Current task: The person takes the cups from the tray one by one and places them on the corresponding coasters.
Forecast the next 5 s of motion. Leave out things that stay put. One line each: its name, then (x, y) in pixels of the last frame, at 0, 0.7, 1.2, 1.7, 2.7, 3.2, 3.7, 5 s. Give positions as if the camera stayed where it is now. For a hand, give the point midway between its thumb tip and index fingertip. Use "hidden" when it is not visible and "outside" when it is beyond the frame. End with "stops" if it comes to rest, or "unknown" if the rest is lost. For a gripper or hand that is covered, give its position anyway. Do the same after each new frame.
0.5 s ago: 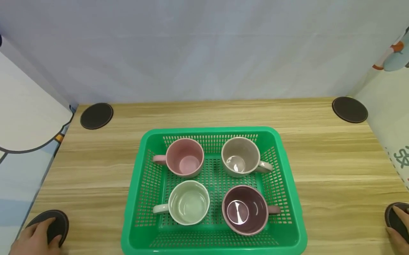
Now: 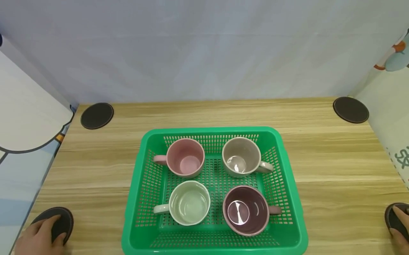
round black coaster: hidden (63, 219) (68, 215) (75, 208) (97, 189) (103, 182) (115, 172) (140, 141)
round black coaster: hidden (394, 217) (383, 209) (366, 196) (335, 177) (327, 170) (320, 163) (298, 145)

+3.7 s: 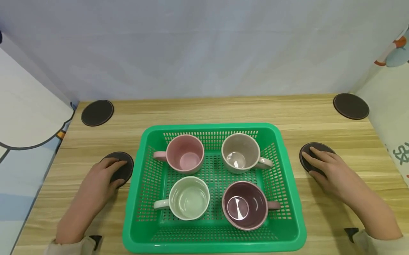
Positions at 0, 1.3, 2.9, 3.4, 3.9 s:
round black coaster: (116, 168) (140, 138) (165, 122) (171, 119) (177, 116)
round black coaster: (319, 159) (298, 141) (274, 125) (265, 120) (258, 116)
left hand: (128, 169) (151, 145) (166, 129) (174, 125) (179, 125)
right hand: (297, 162) (278, 145) (259, 134) (251, 128) (244, 123)

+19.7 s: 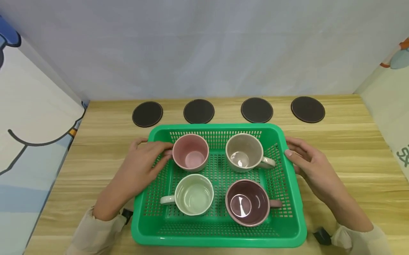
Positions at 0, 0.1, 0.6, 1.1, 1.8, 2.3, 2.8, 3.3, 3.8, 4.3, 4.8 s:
pink cup: (190, 152) (191, 153) (191, 153) (197, 152) (200, 152) (201, 152) (200, 151) (200, 153) (198, 154) (195, 153) (186, 146)
left hand: (173, 150) (173, 151) (174, 152) (179, 155) (179, 157) (181, 156) (179, 154) (179, 153) (177, 152) (175, 149) (165, 143)

